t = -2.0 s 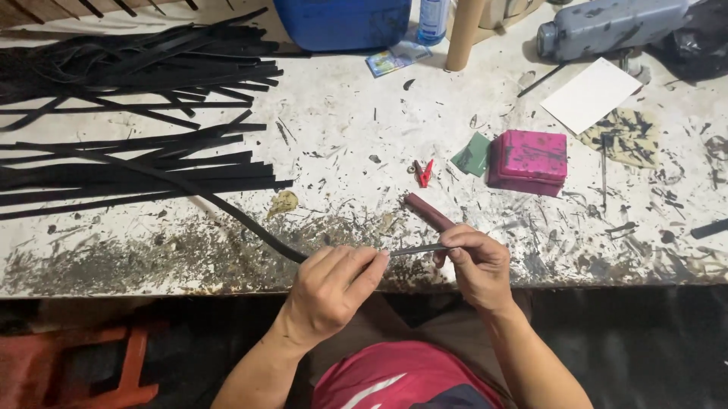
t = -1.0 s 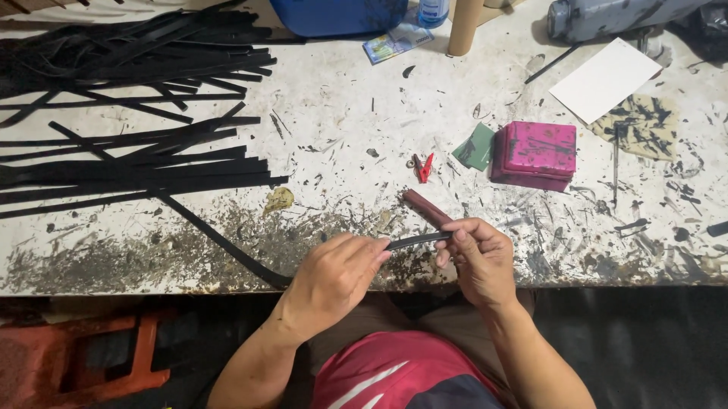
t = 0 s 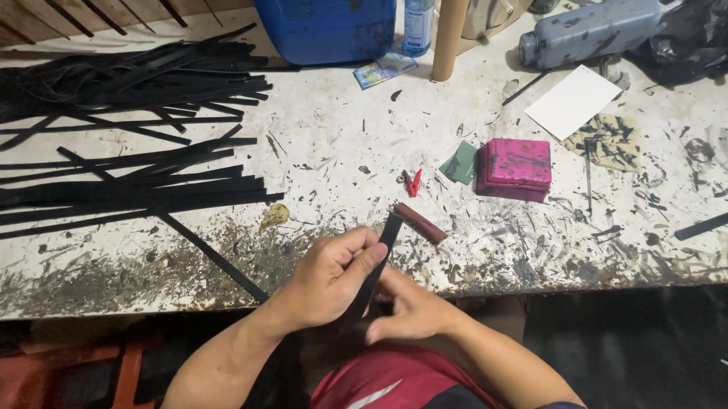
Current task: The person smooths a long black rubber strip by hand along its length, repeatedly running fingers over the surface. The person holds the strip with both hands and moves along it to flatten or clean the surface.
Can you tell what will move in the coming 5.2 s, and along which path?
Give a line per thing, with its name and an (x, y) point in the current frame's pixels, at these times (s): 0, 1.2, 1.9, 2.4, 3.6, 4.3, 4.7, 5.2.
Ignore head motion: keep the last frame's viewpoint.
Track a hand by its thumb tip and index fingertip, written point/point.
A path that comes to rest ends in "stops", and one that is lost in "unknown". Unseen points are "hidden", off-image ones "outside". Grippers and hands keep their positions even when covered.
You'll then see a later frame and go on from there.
long black rubber strip: (253, 290) (354, 300) (346, 309) (336, 320) (333, 330) (335, 332) stops
reddish-brown sandpaper roll: (420, 223) (420, 223) (427, 217) (387, 249) (384, 286) hidden hidden hidden
left hand: (385, 252)/(373, 272) (398, 166)/(406, 179) (379, 203)/(385, 218) (386, 225)/(393, 241) (382, 234)/(385, 251) stops
right hand: (370, 335)/(349, 281) outside (423, 221)/(422, 205) (410, 247)/(392, 232) (393, 265)/(374, 258) (388, 282)/(380, 258) (412, 253)/(397, 240) (402, 265)/(394, 245)

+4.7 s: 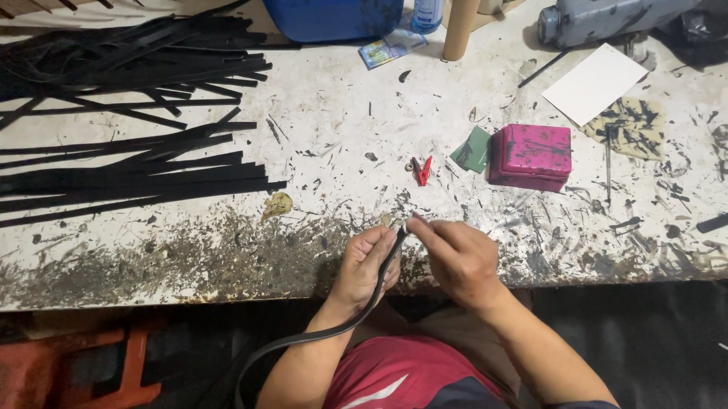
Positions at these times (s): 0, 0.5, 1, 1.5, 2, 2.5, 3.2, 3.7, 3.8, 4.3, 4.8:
long black rubber strip: (345, 326) (346, 327) (343, 329) (346, 316) (350, 319) (361, 321) (367, 311) (366, 305) stops
left hand: (391, 230)/(395, 249) (391, 230)/(393, 250) (392, 229)/(393, 251) (397, 212)/(404, 226) (400, 208)/(405, 223) (406, 210)/(415, 223) (405, 220)/(409, 236) (400, 221)/(409, 236) (401, 224)/(409, 239) (401, 226)/(399, 245) (399, 230)/(400, 248)
right hand: (421, 248)/(405, 235) (410, 261)/(402, 240) (428, 244)/(402, 231) (435, 225)/(410, 211) (418, 251)/(390, 240) (408, 215)/(410, 183) (427, 228)/(411, 214) (432, 237)/(405, 221) (444, 216)/(420, 201) (433, 228)/(416, 212) (433, 228)/(409, 216)

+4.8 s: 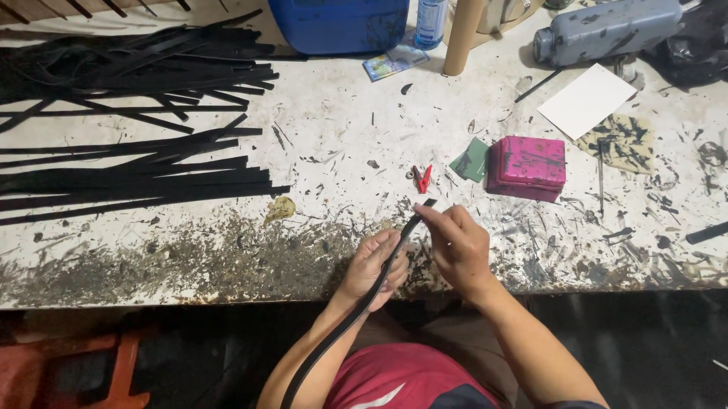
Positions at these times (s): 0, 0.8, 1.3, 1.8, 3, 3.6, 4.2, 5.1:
reddish-brown sandpaper roll: hidden hidden (418, 213) (426, 203) (411, 222) (393, 241) (387, 303) (388, 303)
left hand: (398, 234)/(399, 252) (395, 226)/(405, 238) (402, 221)/(409, 234) (389, 228)/(390, 245) (399, 233)/(406, 244) (398, 231)/(400, 247) stops
right hand: (431, 233)/(408, 220) (417, 253)/(390, 242) (399, 216)/(405, 206) (415, 210)/(425, 185) (427, 245)/(404, 229) (413, 253)/(395, 242) (391, 299)/(376, 283) (403, 278)/(380, 266)

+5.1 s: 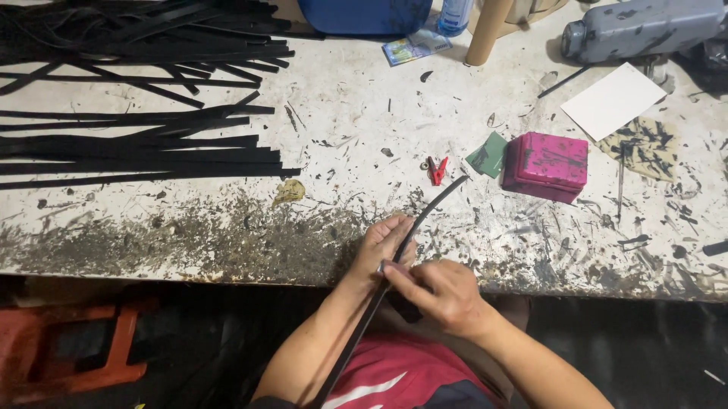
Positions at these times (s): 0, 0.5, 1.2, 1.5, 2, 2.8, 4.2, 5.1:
long black rubber strip: (379, 295) (382, 288) (382, 278) (377, 292) (382, 285) (378, 293) (397, 263) (386, 263)
reddish-brown sandpaper roll: (399, 295) (411, 228) (374, 289) (375, 285) (406, 232) (397, 299) (441, 216) (408, 230)
right hand: (416, 271)/(394, 258) (429, 245)/(407, 231) (393, 295)/(385, 274) (398, 290)/(383, 271) (428, 247)/(404, 234) (406, 280)/(388, 270) (423, 213)/(421, 195) (422, 237)/(408, 221)

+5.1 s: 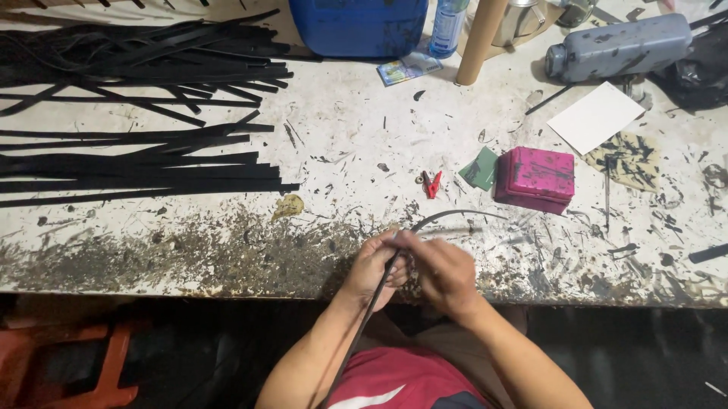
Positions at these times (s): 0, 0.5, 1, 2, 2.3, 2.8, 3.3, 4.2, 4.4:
long black rubber strip: (384, 275) (383, 277) (387, 274) (390, 268) (392, 265) (391, 260) (387, 274) (389, 264) (388, 262)
reddish-brown sandpaper roll: (405, 242) (397, 244) (407, 236) (440, 229) (447, 208) (392, 302) (397, 250) (379, 305) (358, 325)
right hand: (418, 248)/(405, 233) (408, 266)/(396, 248) (419, 254)/(406, 237) (430, 228)/(423, 208) (441, 212)/(436, 192) (396, 278)/(385, 267) (403, 272)/(393, 259) (388, 310)/(375, 293) (374, 329)/(362, 310)

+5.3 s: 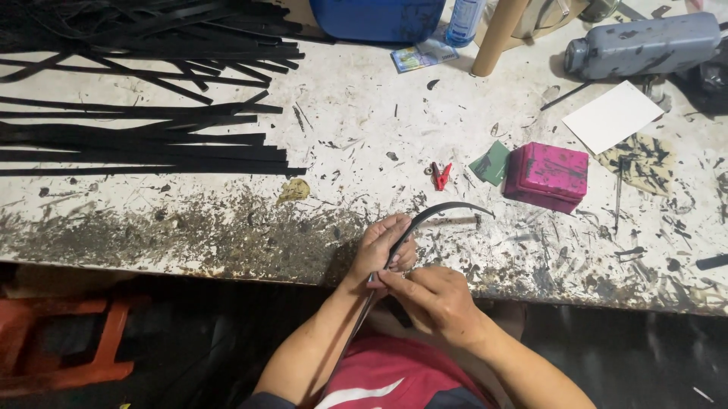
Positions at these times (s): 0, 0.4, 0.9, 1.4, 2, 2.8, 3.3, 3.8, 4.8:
reddish-brown sandpaper roll: (384, 289) (376, 294) (432, 241) (469, 176) (411, 225) (380, 277) (419, 233) (408, 237) (377, 292)
left hand: (405, 223)/(407, 235) (404, 224)/(409, 235) (416, 222)/(422, 232) (415, 227)/(418, 246) (407, 222)/(409, 240) (409, 225)/(412, 241) (415, 221)/(417, 237) stops
right hand: (391, 293)/(381, 277) (385, 308)/(375, 290) (425, 241)/(422, 215) (449, 176)/(449, 173) (425, 242)/(411, 220) (412, 275)/(392, 259) (426, 250)/(415, 231) (424, 265)/(407, 245) (401, 298)/(384, 276)

